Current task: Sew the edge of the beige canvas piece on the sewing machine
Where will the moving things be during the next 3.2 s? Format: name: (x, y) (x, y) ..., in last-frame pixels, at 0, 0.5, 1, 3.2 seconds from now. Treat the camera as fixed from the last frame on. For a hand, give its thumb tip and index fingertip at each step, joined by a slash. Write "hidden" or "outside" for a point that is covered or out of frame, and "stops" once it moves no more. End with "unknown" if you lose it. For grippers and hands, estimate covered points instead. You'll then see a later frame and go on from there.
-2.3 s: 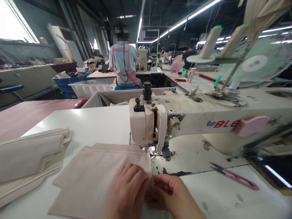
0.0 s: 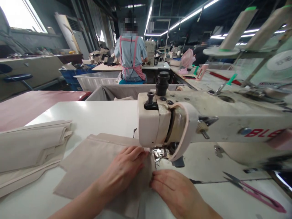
beige canvas piece: (107, 172) (110, 151) (128, 191) (127, 194)
left hand: (142, 162)/(147, 162) (141, 141)/(144, 144) (136, 163)/(139, 153) outside/(151, 203)
right hand: (158, 189)/(149, 187) (159, 176)/(148, 164) (165, 192)/(157, 172) (159, 213)/(158, 197)

